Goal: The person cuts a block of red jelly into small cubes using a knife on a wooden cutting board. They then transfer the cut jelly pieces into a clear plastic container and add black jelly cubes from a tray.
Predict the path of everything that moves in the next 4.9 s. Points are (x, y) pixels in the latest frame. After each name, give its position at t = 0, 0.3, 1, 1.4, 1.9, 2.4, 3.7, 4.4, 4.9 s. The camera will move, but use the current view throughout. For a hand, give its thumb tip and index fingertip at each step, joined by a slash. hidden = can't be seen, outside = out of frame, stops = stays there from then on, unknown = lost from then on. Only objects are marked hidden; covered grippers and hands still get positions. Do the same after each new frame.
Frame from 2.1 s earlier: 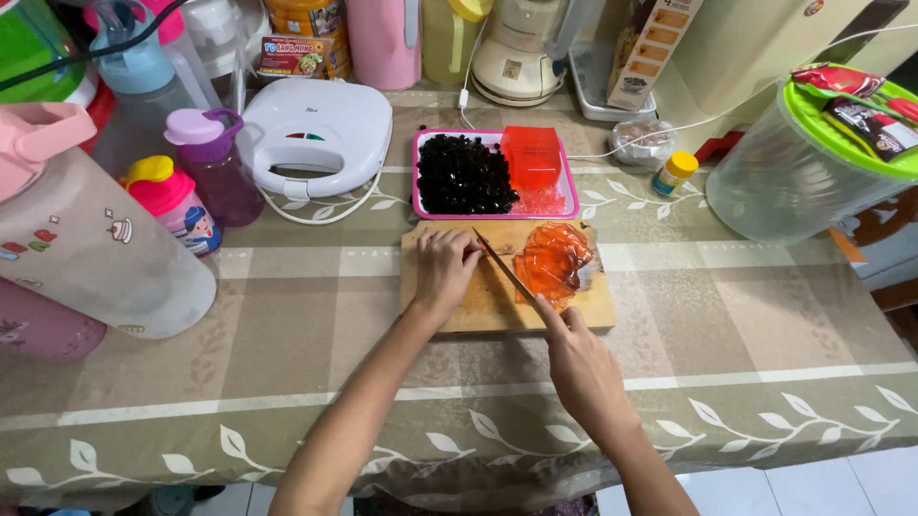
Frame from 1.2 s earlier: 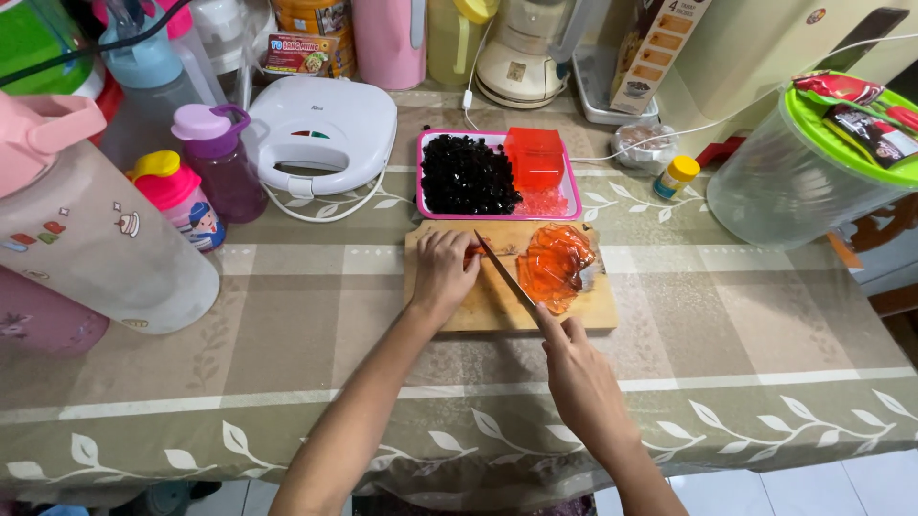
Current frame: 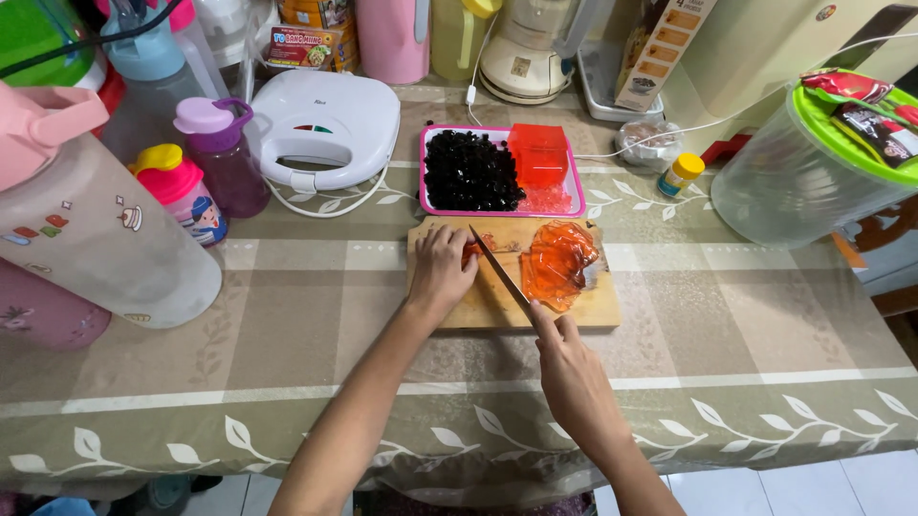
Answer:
kitchen knife: (516, 294) (511, 290) (511, 296) (505, 291) (510, 298) (500, 295) (492, 294) (493, 301) (499, 313)
left hand: (474, 258)/(469, 243) (474, 258)/(471, 244) (471, 262)/(462, 243) (468, 260)/(464, 247) (464, 265)/(458, 246) (463, 264)/(457, 251) (458, 265)/(454, 249) stops
right hand: (560, 354)/(533, 304) (548, 347)/(525, 298) (547, 352)/(530, 305) (547, 352)/(523, 301) (554, 362)/(527, 311) (542, 357)/(518, 306) (532, 359)/(506, 302) (532, 365)/(508, 310) (537, 386)/(515, 327)

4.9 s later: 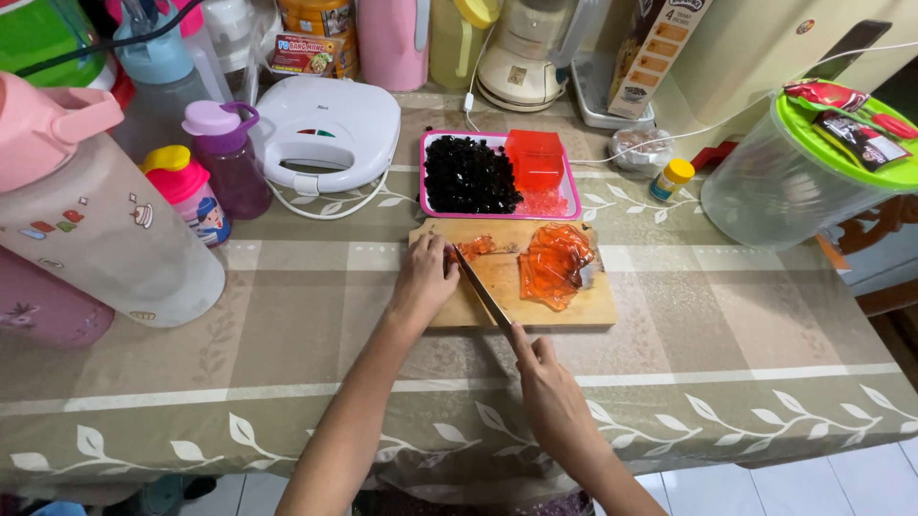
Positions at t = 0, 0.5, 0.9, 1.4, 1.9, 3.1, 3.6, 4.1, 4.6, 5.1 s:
kitchen knife: (498, 314) (535, 362) (513, 349) (523, 351) stops
bunch of red jelly strips: (469, 248) (467, 250) (470, 249) (478, 247) (478, 246) (540, 178) hidden hidden hidden hidden
left hand: (455, 264)/(450, 253) (460, 265)/(455, 243) (469, 277)/(462, 241) (470, 280)/(462, 247) (460, 254)/(454, 229) (547, 188)/(547, 156) (497, 235)/(492, 205) (462, 257)/(463, 230) (454, 259)/(453, 253) (465, 260)/(465, 251)
right hand: (537, 382)/(515, 325) (582, 376)/(547, 370) (560, 360)/(522, 353) (518, 282)/(499, 251) (486, 255)/(481, 234) (547, 187)/(546, 170) (525, 214)/(515, 194) (486, 252)/(476, 236) (480, 271)/(470, 247) (478, 269)/(472, 248)

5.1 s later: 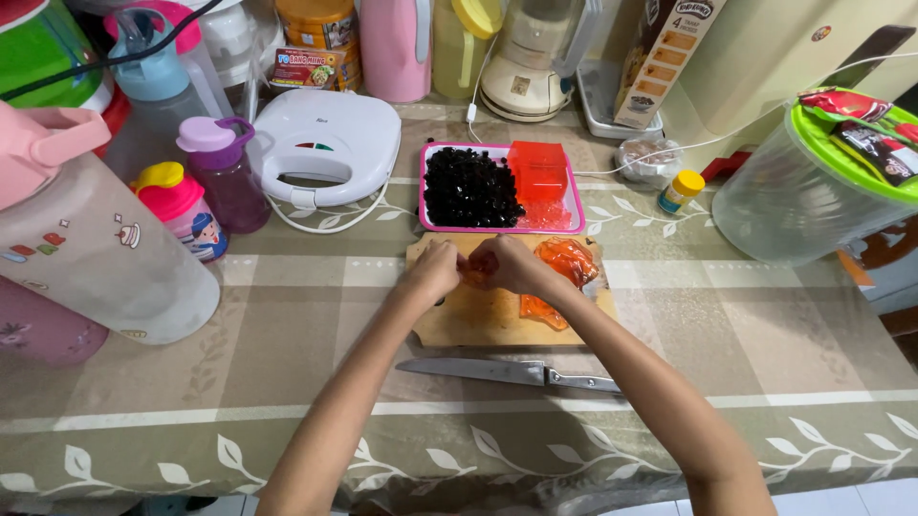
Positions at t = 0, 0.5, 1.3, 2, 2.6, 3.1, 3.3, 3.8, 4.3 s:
left hand: (459, 278)/(459, 269) (464, 275)/(466, 264) (520, 223)/(521, 209) (497, 217)/(497, 213) (456, 266)/(466, 256) (467, 246)/(471, 231) (459, 287)/(456, 256) (457, 291)/(453, 279) (454, 291)/(449, 283)
right hand: (474, 286)/(469, 264) (477, 284)/(472, 263) (515, 222)/(516, 199) (507, 251)/(498, 242) (481, 299)/(477, 298) (533, 217)/(526, 209) (552, 208)/(546, 197) (544, 294)/(538, 273) (544, 318)/(549, 291)

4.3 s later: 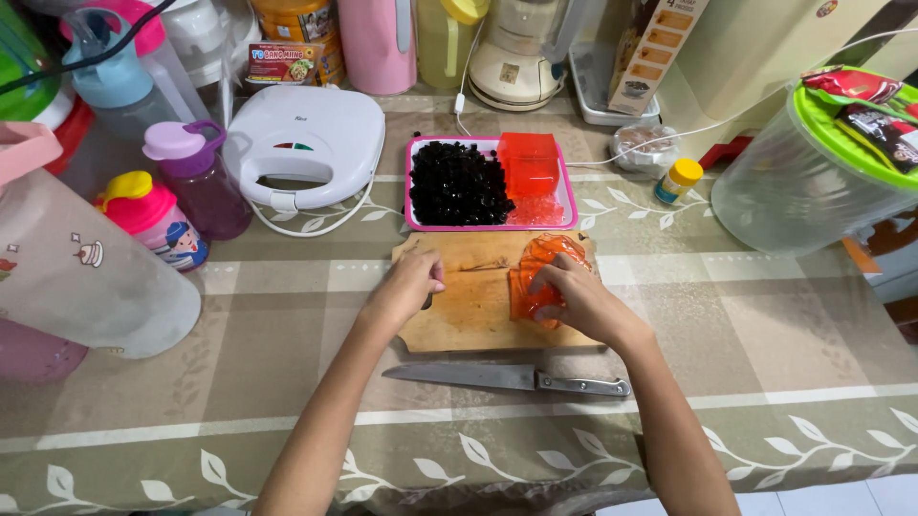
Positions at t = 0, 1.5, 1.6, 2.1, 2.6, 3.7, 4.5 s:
kitchen knife: (508, 377) (508, 377) (508, 377) (508, 377) (508, 377) (578, 336) (520, 318)
red jelly slice: (528, 294) (526, 295) (525, 292) (499, 285) (471, 286) (458, 280) (465, 285)
left hand: (444, 293)/(439, 285) (470, 257)/(480, 247) (459, 266)/(468, 258) (520, 309)/(515, 263) (474, 274)/(476, 262) (454, 272)/(461, 257) (461, 282)/(453, 265)
right hand: (535, 320)/(540, 292) (528, 296)/(528, 291) (530, 280)/(527, 279) (516, 282)/(512, 260) (526, 350)/(523, 330) (619, 398)/(604, 367) (557, 379)/(543, 332)

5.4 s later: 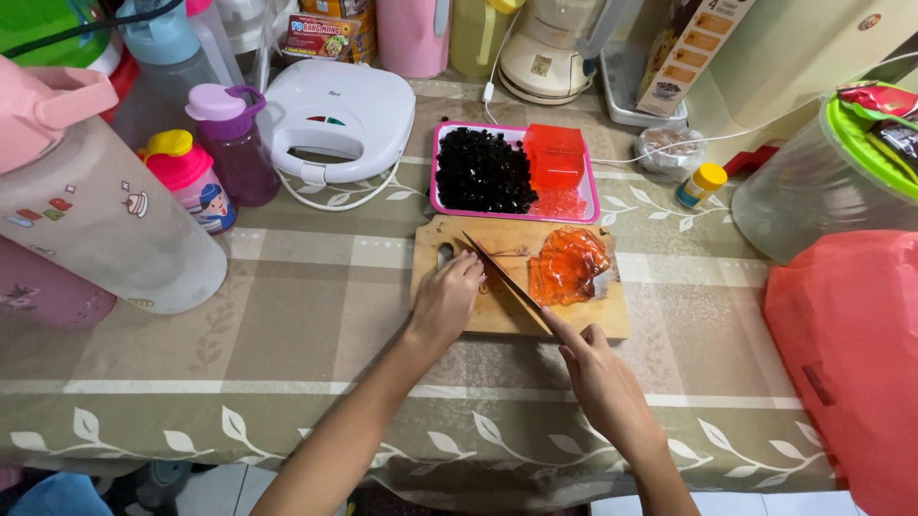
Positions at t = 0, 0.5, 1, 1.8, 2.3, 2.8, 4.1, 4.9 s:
kitchen knife: (525, 298) (529, 308) (517, 301) (519, 312) (529, 324) (588, 272) (581, 255) (593, 249)
red jelly slice: (485, 275) (487, 274) (487, 270) (486, 271) (485, 267) (484, 270) (482, 272) (504, 248)
left hand: (477, 279)/(482, 264) (466, 290)/(480, 274) (469, 289)/(478, 271) (467, 287)/(474, 281) (470, 287)/(471, 275) (473, 290)/(489, 251) (487, 278)/(491, 266) (499, 246)/(499, 236)
right hand: (562, 354)/(547, 309) (571, 369)/(552, 325) (552, 356)/(537, 312) (559, 377)/(542, 329) (571, 382)/(551, 338) (624, 319)/(610, 278) (600, 288)/(592, 248) (611, 283)/(604, 245)

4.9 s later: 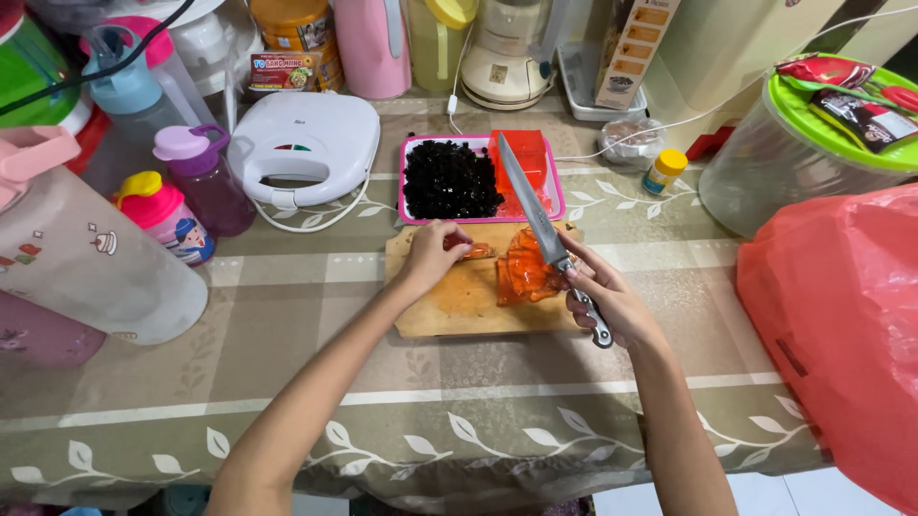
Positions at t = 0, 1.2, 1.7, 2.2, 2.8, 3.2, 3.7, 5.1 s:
kitchen knife: (549, 244) (510, 293) (504, 294) (505, 295) (497, 298) (502, 307) (492, 296) (492, 307)
left hand: (470, 250)/(469, 240) (465, 253)/(465, 245) (462, 249)/(461, 232) (470, 256)/(469, 249) (466, 262)/(468, 254) (467, 263)/(463, 241) (459, 264)/(461, 256) (457, 269)/(450, 247)
right hand: (569, 274)/(561, 239) (548, 363)/(525, 302) (551, 375)/(521, 309) (549, 376)/(522, 311) (546, 380)/(513, 310) (551, 378)/(520, 319) (535, 364)/(504, 306) (543, 380)/(513, 320)

